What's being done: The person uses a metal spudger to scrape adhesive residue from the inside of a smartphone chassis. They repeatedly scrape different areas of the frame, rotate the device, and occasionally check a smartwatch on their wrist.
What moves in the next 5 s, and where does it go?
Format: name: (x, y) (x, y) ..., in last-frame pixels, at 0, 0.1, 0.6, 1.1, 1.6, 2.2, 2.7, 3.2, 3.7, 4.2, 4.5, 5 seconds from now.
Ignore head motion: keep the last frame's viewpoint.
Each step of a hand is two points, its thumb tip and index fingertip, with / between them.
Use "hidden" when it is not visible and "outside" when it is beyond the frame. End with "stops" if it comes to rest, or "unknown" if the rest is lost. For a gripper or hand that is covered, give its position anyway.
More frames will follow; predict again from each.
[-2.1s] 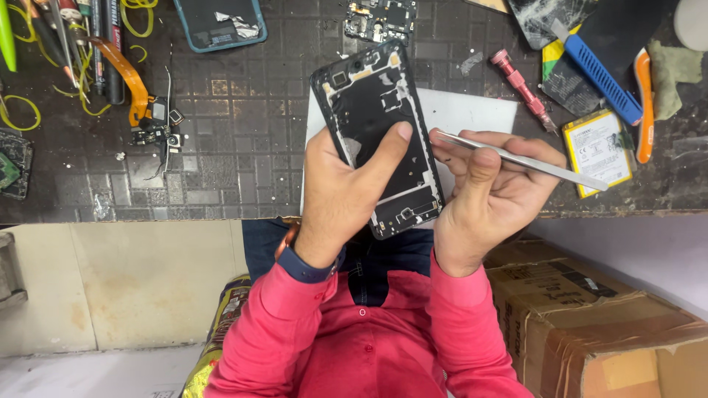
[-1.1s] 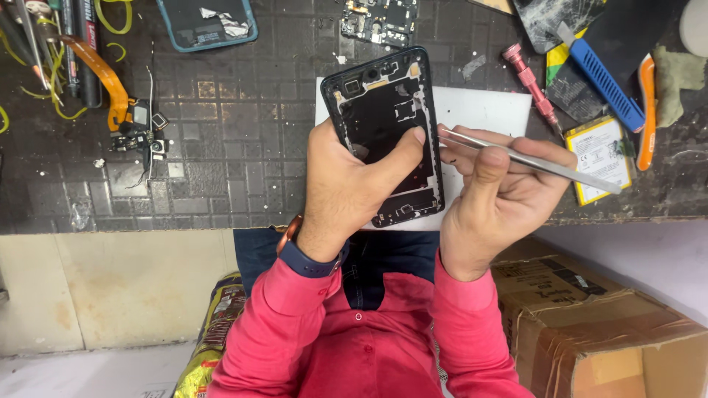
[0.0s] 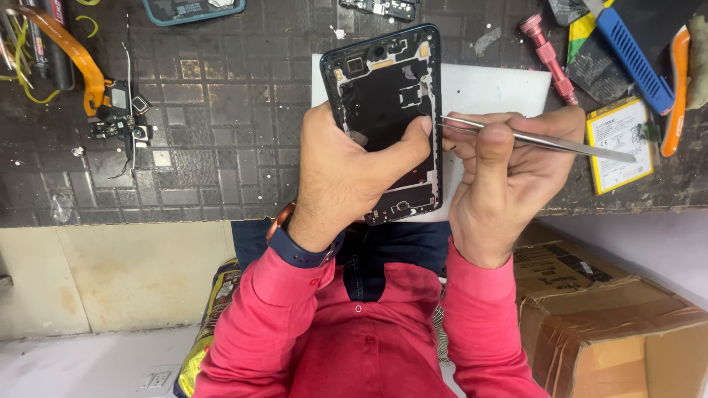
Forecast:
black smartphone chassis: (387, 125) (388, 125) (392, 128) (395, 131) (396, 130) (397, 133) (392, 133) (395, 133) (395, 135) stops
metal tweezers (scraping tool): (538, 139) (532, 142) (536, 164) (537, 159) (538, 167) (538, 159) (531, 149) (536, 157) (535, 149) (534, 141) (544, 136) (543, 153)
left hand: (426, 128)/(423, 109) (425, 127)/(423, 108) (429, 133)/(427, 111) (432, 136)/(430, 117) (432, 138)/(429, 117) (431, 140)/(428, 121) (429, 139)/(426, 117) (430, 140)/(427, 118) (429, 141)/(426, 121) (428, 144)/(425, 122) (443, 148)/(434, 122) (442, 135)/(433, 117)
right hand: (494, 127)/(519, 134) (490, 126)/(515, 135) (499, 145)/(527, 149) (497, 140)/(524, 148) (503, 147)/(527, 154) (496, 143)/(522, 148) (500, 142)/(514, 139) (500, 145)/(521, 142) (494, 134)/(515, 140) (496, 132)/(513, 134) (497, 128)/(512, 124) (521, 148)/(591, 187)

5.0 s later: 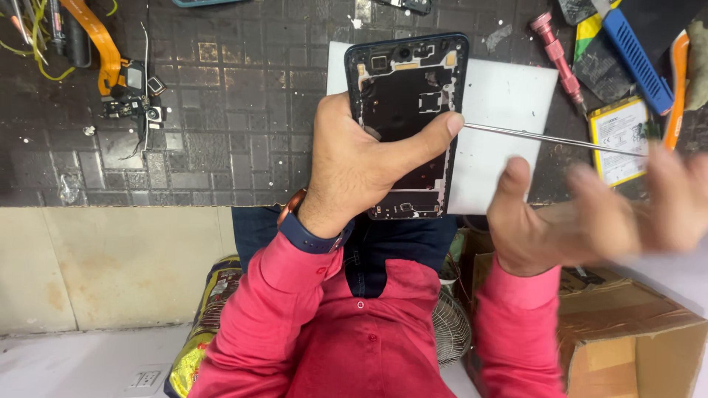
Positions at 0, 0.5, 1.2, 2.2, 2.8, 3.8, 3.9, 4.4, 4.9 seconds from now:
black smartphone chassis: (407, 125) (417, 133) stops
right hand: (532, 136)/(606, 171) (519, 129)/(509, 132) (511, 128)/(518, 127) (512, 143)/(520, 131) (506, 138)/(524, 133) (496, 136)/(529, 130) (503, 130)/(527, 133) (511, 136)/(532, 130) (515, 132)/(536, 126)

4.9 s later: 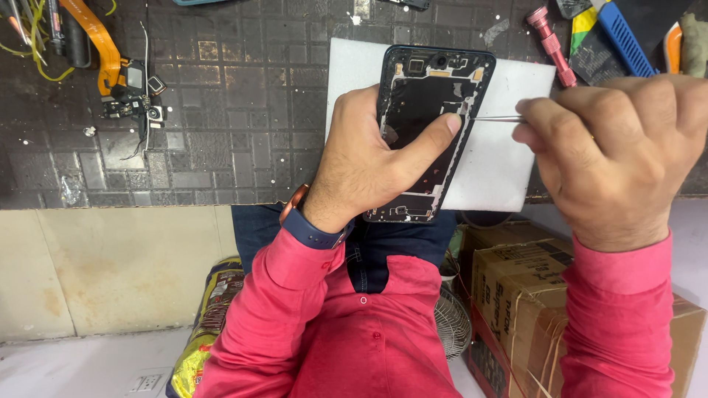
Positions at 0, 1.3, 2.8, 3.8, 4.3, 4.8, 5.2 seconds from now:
black smartphone chassis: (424, 133) (423, 133) (423, 135) (423, 133) (411, 124) (424, 101) (417, 96)
metal tweezers (scraping tool): (561, 119) (559, 130) (554, 131) (541, 152) (532, 139) (530, 143) (537, 140)
left hand: (450, 122)/(448, 113) (450, 122)/(452, 113) (450, 120)/(450, 109) (449, 118)/(450, 105) (442, 100)/(443, 87) (475, 106)/(444, 29) (455, 97)/(426, 20)
right hand: (519, 127)/(539, 120) (519, 125)/(527, 113) (507, 128)/(528, 115) (535, 133)/(536, 133) (515, 132)/(529, 126) (513, 136)/(530, 138) (529, 135)/(534, 133)

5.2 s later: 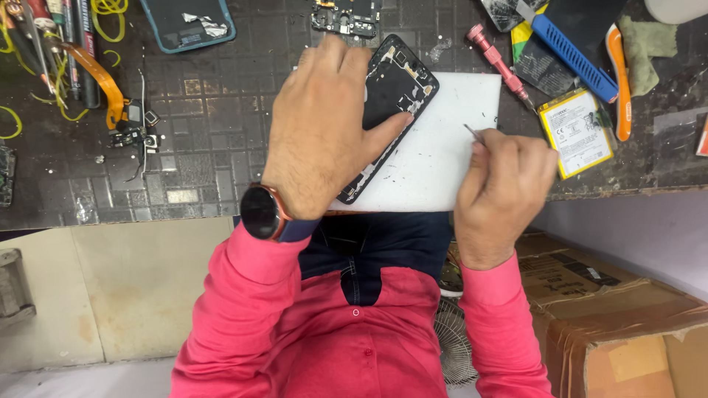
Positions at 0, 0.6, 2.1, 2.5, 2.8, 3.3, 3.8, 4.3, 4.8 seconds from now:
black smartphone chassis: (372, 118) (365, 122) (365, 122) (365, 122) (373, 127) (367, 128) (391, 116) (384, 127) (384, 124)
metal tweezers (scraping tool): (487, 146) (488, 225) (508, 230) (488, 217) (485, 167) (475, 159) (475, 158) hidden hidden
left hand: (403, 116)/(366, 56) (425, 234)/(417, 220) (287, 214)/(284, 208) (357, 197)/(327, 150) (392, 158)/(346, 75) (389, 117)/(353, 91) (400, 91)/(382, 63) (394, 94)/(382, 61) (394, 93)/(391, 57)
right hand: (479, 142)/(483, 140) (457, 219)/(444, 205) (487, 217)/(480, 207) (458, 207)/(456, 198) (460, 166)/(450, 147) (451, 160)/(440, 146) (444, 158)/(445, 137) (602, 309)/(609, 297) (487, 291)/(475, 267)

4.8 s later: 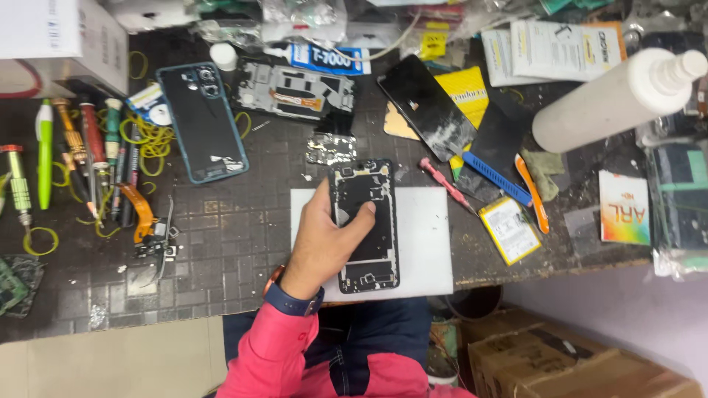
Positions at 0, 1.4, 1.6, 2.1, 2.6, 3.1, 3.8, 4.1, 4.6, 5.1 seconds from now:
metal tweezers (scraping tool): hidden (449, 224) (446, 210) (447, 203) (466, 222) (463, 216) (454, 217) (462, 217) stops
left hand: (371, 205)/(367, 181) (364, 212)/(359, 189) (369, 212)/(370, 198) (378, 202)/(381, 202) (378, 205)/(378, 178) (381, 207)/(377, 190) stops
right hand: (442, 338)/(433, 321) (465, 211)/(455, 200) (458, 207)/(455, 199) (465, 216)/(468, 212) (443, 222)/(456, 214) (448, 215)/(456, 208) (432, 217)/(447, 206) (443, 219)/(454, 204) (447, 220)/(452, 208) (446, 223)/(452, 211)

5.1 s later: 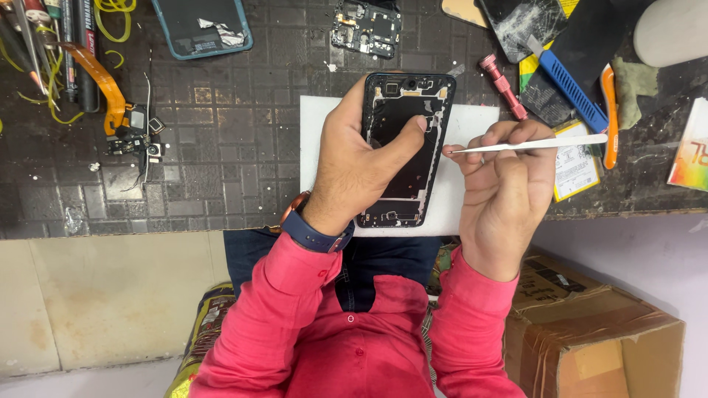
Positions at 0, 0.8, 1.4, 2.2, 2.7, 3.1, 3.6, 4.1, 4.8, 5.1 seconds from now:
metal tweezers (scraping tool): (530, 145) (528, 145) (530, 149) (522, 145) (522, 144) (520, 148) (521, 160) (535, 151) (510, 171) (507, 178)
left hand: (421, 120)/(416, 90) (420, 120)/(415, 90) (419, 121)/(413, 86) (420, 122)/(412, 84) (425, 121)/(418, 83) (423, 122)/(416, 89) (419, 119)/(412, 86) (424, 122)/(417, 86) (428, 126)/(404, 70) (424, 128)/(393, 77)
right hand: (503, 151)/(518, 136) (510, 150)/(515, 141) (510, 155)/(515, 146) (501, 149)/(508, 144) (496, 152)/(507, 141) (492, 156)/(506, 145) (495, 160)/(510, 154) (504, 150)/(517, 147) (484, 153)/(508, 154) (480, 152)/(504, 163)

